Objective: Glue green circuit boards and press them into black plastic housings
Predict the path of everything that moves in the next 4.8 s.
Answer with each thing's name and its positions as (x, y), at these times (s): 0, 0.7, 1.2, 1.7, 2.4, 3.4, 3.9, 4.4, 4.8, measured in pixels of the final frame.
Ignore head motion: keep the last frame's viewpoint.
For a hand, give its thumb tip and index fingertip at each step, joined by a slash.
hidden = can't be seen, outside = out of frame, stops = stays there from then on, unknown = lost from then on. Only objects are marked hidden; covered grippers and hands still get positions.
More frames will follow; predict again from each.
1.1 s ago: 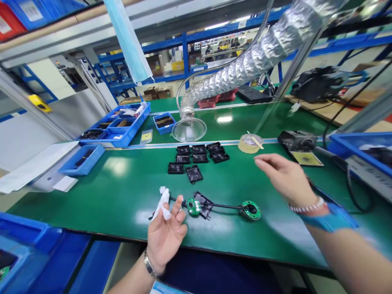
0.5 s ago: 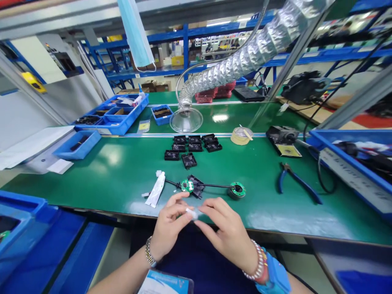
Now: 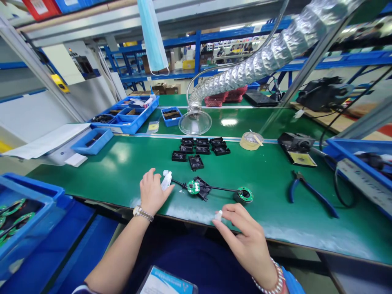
white glue tube: (165, 182) (196, 218) (194, 234) (206, 224) (202, 217) (198, 239) (200, 239) (198, 237) (197, 240)
small white glue nozzle: (219, 216) (205, 198) (205, 211) (213, 214) (210, 210) (212, 213) (217, 215) (216, 215) (216, 219)
left hand: (171, 184)/(162, 177) (206, 229)/(206, 227) (211, 241)/(204, 243) (210, 228)/(212, 227) (203, 221)/(204, 223) (218, 244)/(211, 248) (221, 245)/(215, 242) (218, 239)/(216, 241) (219, 245)/(216, 247)
right hand: (217, 218)/(217, 217) (204, 199)/(201, 206) (204, 215)/(197, 217) (212, 217)/(207, 221) (205, 212)/(207, 217) (213, 223)/(208, 214) (217, 221)/(213, 219) (216, 223)/(205, 214) (215, 224)/(203, 219)

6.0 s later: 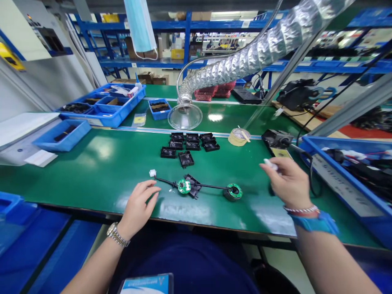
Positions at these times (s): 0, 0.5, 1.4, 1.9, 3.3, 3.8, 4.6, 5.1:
white glue tube: (272, 166) (241, 165) (252, 176) (234, 175) (233, 182) (224, 180) (225, 197) (221, 201)
small white glue nozzle: (227, 179) (231, 162) (228, 155) (211, 173) (201, 188) (199, 174) (191, 185) (188, 185)
cable with round green circuit boards: (184, 187) (185, 188) (188, 176) (187, 177) stops
left hand: (155, 193)/(160, 189) (171, 185)/(177, 185) (177, 175)/(180, 177) (180, 180)/(180, 183) stops
right hand: (261, 164)/(266, 164) (236, 159)/(236, 160) (254, 183)/(252, 177) (257, 165)/(246, 169) (240, 168)/(232, 175) (232, 168)/(213, 175) (221, 187)/(209, 182) (213, 193)/(204, 186)

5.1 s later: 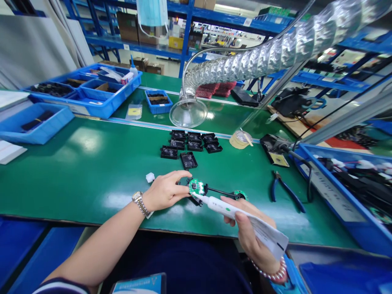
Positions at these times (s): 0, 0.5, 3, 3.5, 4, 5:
white glue tube: (245, 220) hidden (246, 139) stops
cable with round green circuit boards: (197, 188) (195, 187) (188, 183) stops
grey cloth rag: hidden hidden hidden hidden outside (233, 285)
left hand: (189, 192)/(188, 192) (186, 189)/(183, 192) (181, 183)/(179, 178) (174, 189)/(174, 180) (181, 219)/(197, 226) (203, 249)/(214, 246)

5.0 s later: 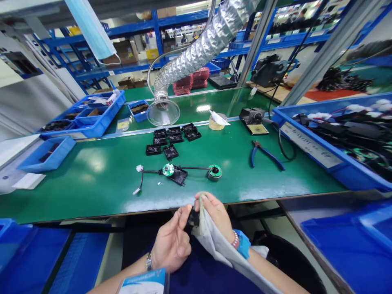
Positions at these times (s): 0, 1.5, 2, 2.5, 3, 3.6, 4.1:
grey cloth rag: (217, 241) (204, 239) (206, 240) (210, 239) (312, 215) (272, 155) (272, 155)
left hand: (180, 213)/(187, 208) (128, 197)/(127, 189) (128, 194)/(127, 187) (129, 189)/(129, 183) (157, 177)/(160, 171) (163, 173)/(165, 169) (162, 178)/(168, 180)
right hand: (200, 194)/(194, 196) (162, 192)/(155, 185) (166, 192)/(156, 187) (168, 195)/(159, 197) (336, 152)/(331, 165) (185, 174)/(183, 166) (183, 184)/(177, 168)

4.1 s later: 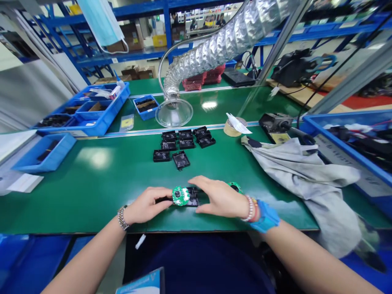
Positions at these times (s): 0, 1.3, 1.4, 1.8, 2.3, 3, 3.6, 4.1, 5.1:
left hand: (173, 201)/(179, 201) (183, 209)/(185, 195) (183, 208)/(185, 196) (182, 208)/(185, 196) (182, 207)/(185, 196) (183, 208)/(186, 197) (167, 191)/(171, 188) (173, 191)/(173, 195) (160, 201)/(166, 186)
right hand: (196, 207)/(189, 184) (203, 194)/(200, 195) (202, 195)/(199, 195) (205, 198)/(204, 202) (204, 198)/(205, 202) (193, 208)/(191, 199) (190, 207)/(186, 204) (191, 205)/(187, 205) (188, 207)/(183, 196)

